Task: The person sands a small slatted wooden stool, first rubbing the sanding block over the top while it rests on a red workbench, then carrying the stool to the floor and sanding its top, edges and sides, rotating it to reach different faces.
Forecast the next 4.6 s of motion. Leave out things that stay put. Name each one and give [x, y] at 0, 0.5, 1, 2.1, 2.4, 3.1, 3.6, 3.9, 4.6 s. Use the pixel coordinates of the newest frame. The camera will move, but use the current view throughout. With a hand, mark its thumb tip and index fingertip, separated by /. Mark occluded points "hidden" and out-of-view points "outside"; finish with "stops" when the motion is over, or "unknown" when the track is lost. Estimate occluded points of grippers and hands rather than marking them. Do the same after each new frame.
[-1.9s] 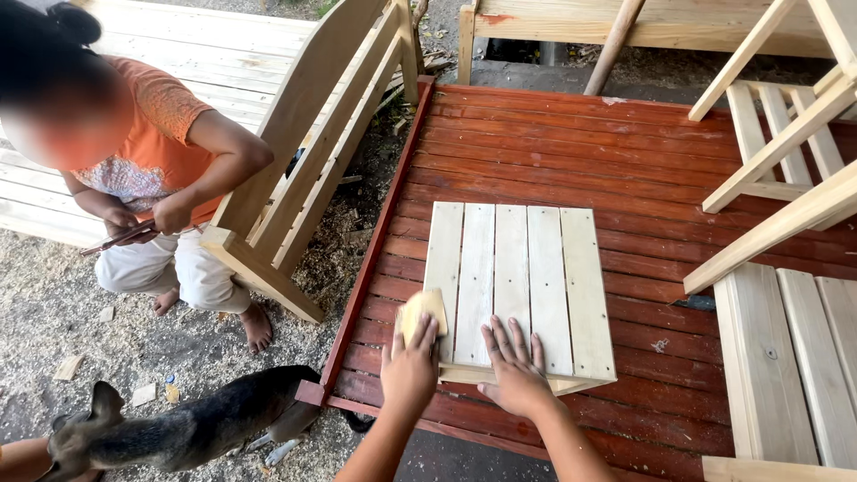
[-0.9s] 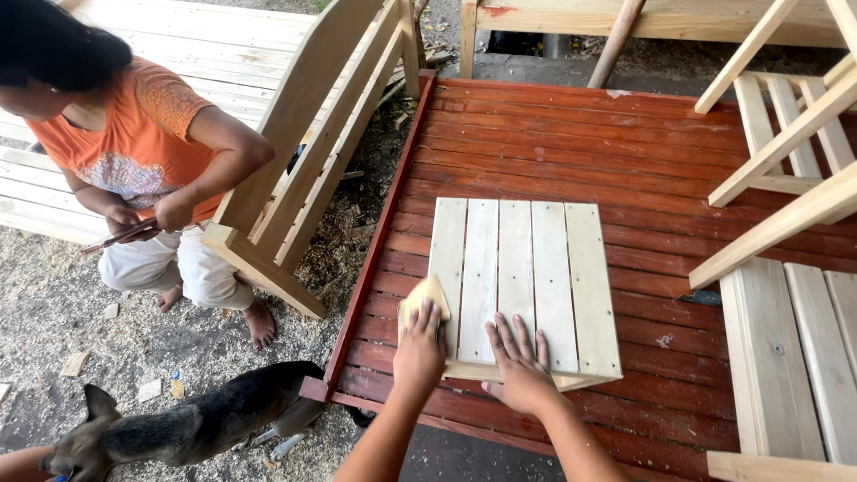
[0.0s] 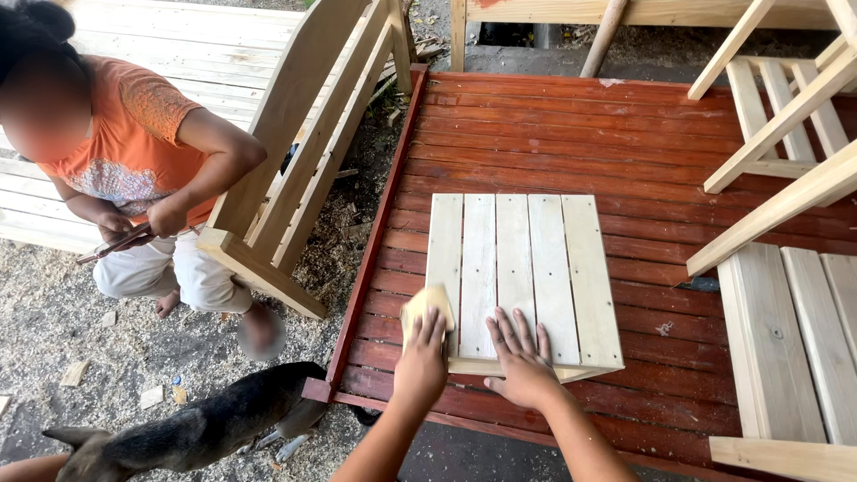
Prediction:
folded tan sandpaper: [427, 312] [430, 308] [433, 302] [424, 287] [426, 334] [423, 300] [426, 297] [427, 278] [427, 287]
left hand: [445, 342]/[441, 312] [448, 339]/[446, 311] [453, 341]/[454, 312] [456, 307]/[450, 281] [454, 366]/[455, 329] [441, 324]/[449, 293] [443, 321]/[444, 297] [445, 304]/[447, 278] [447, 323]/[451, 293]
right hand: [487, 384]/[491, 316] [487, 388]/[491, 318] [490, 390]/[493, 320] [489, 364]/[493, 325] [479, 352]/[493, 307] [473, 377]/[497, 315] [470, 388]/[495, 314] [472, 389]/[496, 315] [481, 356]/[497, 315]

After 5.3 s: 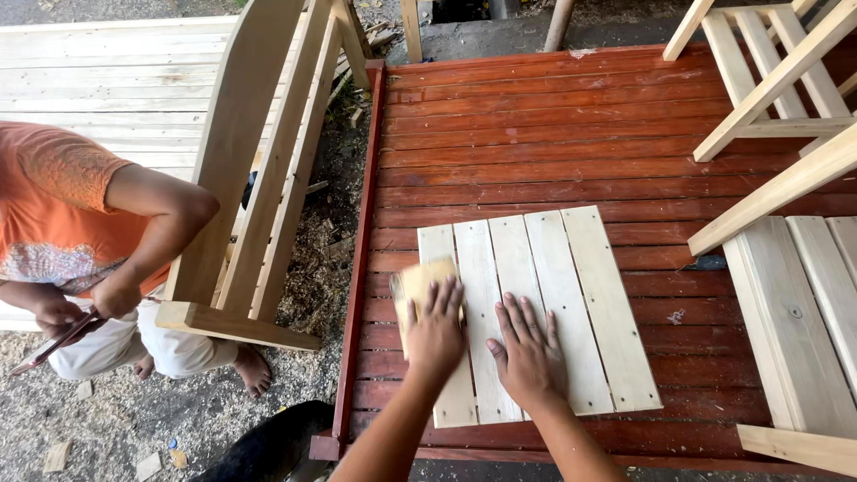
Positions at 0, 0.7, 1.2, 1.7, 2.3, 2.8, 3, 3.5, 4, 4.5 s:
folded tan sandpaper: [424, 293] [417, 240] [444, 251] [445, 265] [441, 258] [442, 239] [448, 250] [448, 254] [455, 288] [438, 259]
left hand: [459, 320]/[458, 282] [451, 247]/[445, 219] [481, 272]/[478, 242] [482, 285]/[482, 252] [485, 276]/[475, 243] [480, 252]/[472, 225] [487, 272]/[479, 238] [484, 272]/[478, 240] [497, 309]/[492, 271] [476, 268]/[468, 240]
right hand: [487, 339]/[500, 301] [492, 346]/[503, 307] [499, 345]/[516, 309] [502, 348]/[509, 310] [514, 311]/[521, 274] [513, 311]/[519, 274] [513, 312]/[521, 274] [516, 312]/[522, 273] [517, 309]/[523, 272] [521, 306]/[527, 270]

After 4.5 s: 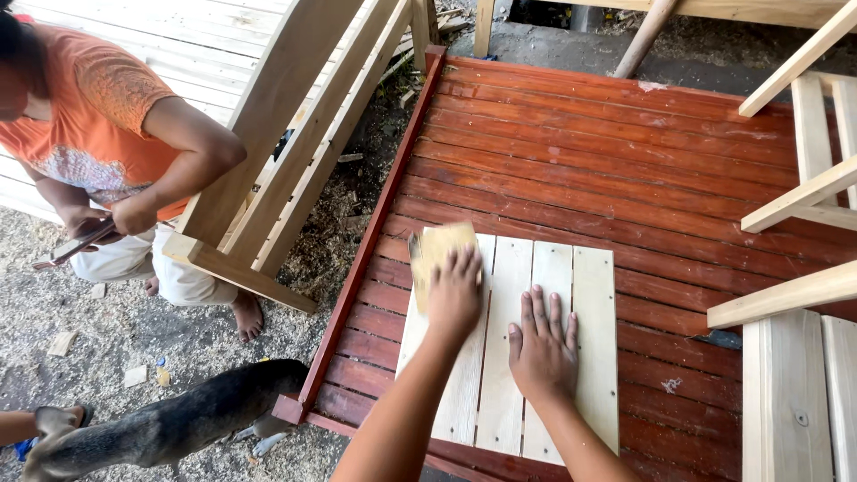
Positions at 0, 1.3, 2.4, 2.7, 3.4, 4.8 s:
folded tan sandpaper: [443, 260] [447, 268] [451, 269] [449, 273] [439, 317] [432, 323]
left hand: [478, 279]/[478, 248] [475, 298]/[484, 265] [479, 303]/[486, 270] [483, 307]/[486, 273] [466, 356]/[477, 321] [452, 359]/[466, 319]

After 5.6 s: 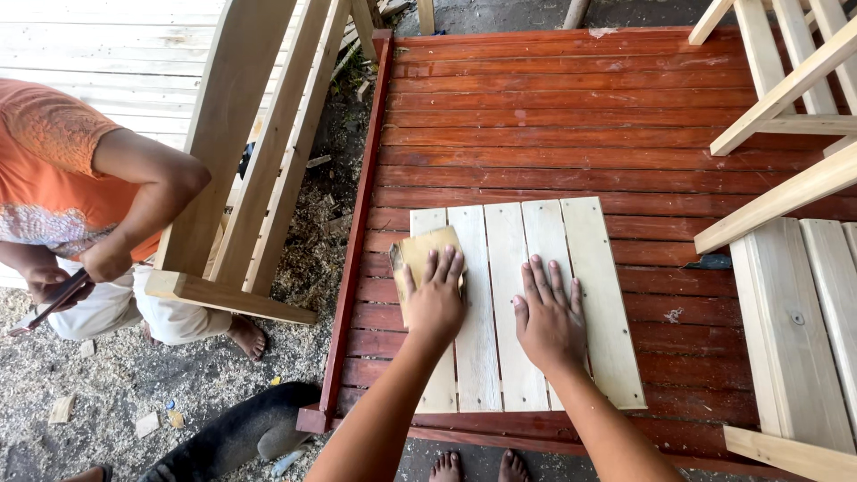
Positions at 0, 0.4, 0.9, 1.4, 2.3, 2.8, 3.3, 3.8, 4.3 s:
folded tan sandpaper: [426, 265] [434, 300] [451, 309] [455, 303] [548, 287] [492, 280] [490, 304] [497, 314] [500, 323]
left hand: [451, 296]/[457, 257] [467, 328]/[469, 291] [489, 338]/[492, 299] [494, 332]/[488, 291] [459, 286]/[445, 264] [435, 295]/[429, 268] [438, 293]/[431, 263] stops
right hand: [517, 298]/[528, 264] [515, 295]/[526, 261] [513, 295]/[524, 261] [513, 294]/[523, 260] [535, 329]/[537, 293] [472, 307]/[479, 271] [462, 330]/[470, 291] [470, 335]/[482, 298] [486, 343]/[483, 306]

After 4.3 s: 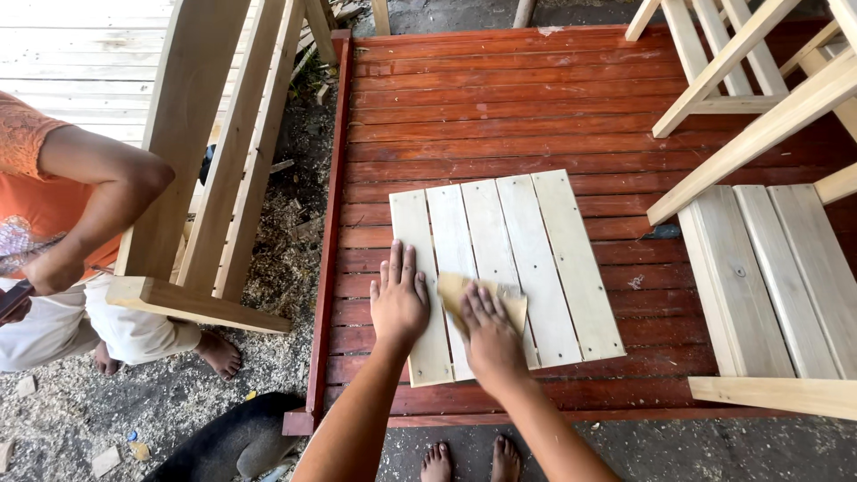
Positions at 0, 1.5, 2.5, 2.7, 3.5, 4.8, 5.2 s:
folded tan sandpaper: [481, 304] [466, 322] [495, 330] [502, 332] [505, 300] [501, 267] [503, 267]
left hand: [419, 274]/[409, 246] [416, 294]/[422, 269] [428, 293]/[423, 263] [440, 280]/[430, 250] [443, 246]/[437, 218] [438, 248]/[433, 219] [436, 249]/[431, 220]
right hand: [469, 326]/[464, 290] [453, 344]/[444, 312] [477, 349]/[468, 316] [485, 348]/[481, 314] [505, 321]/[490, 282] [501, 283]/[491, 247] [503, 290]/[493, 253]

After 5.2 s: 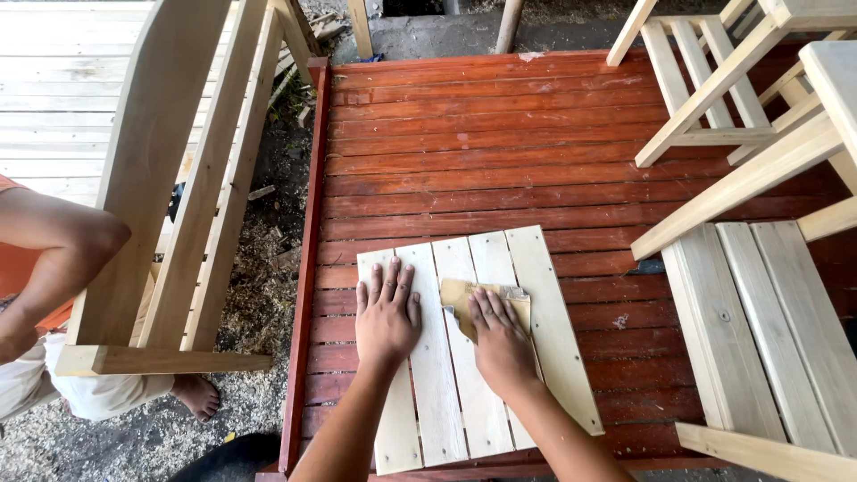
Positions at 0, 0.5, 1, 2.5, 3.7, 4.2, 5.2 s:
small slatted wooden stool: [469, 343] [469, 343] [469, 343] [469, 343] [454, 342] [463, 358] outside
folded tan sandpaper: [483, 311] [477, 301] [469, 287] [436, 272] [359, 262] [369, 265] [640, 340]
left hand: [412, 295]/[407, 265] [410, 295]/[405, 265] [409, 297]/[404, 268] [407, 305]/[382, 264] [362, 308]/[352, 264] [370, 308]/[367, 261] [625, 390]/[618, 332]
right hand: [484, 334]/[473, 295] [476, 318]/[463, 284] [466, 305]/[455, 271] [433, 295]/[422, 260] [512, 311]/[562, 311] [526, 325]/[557, 346] outside

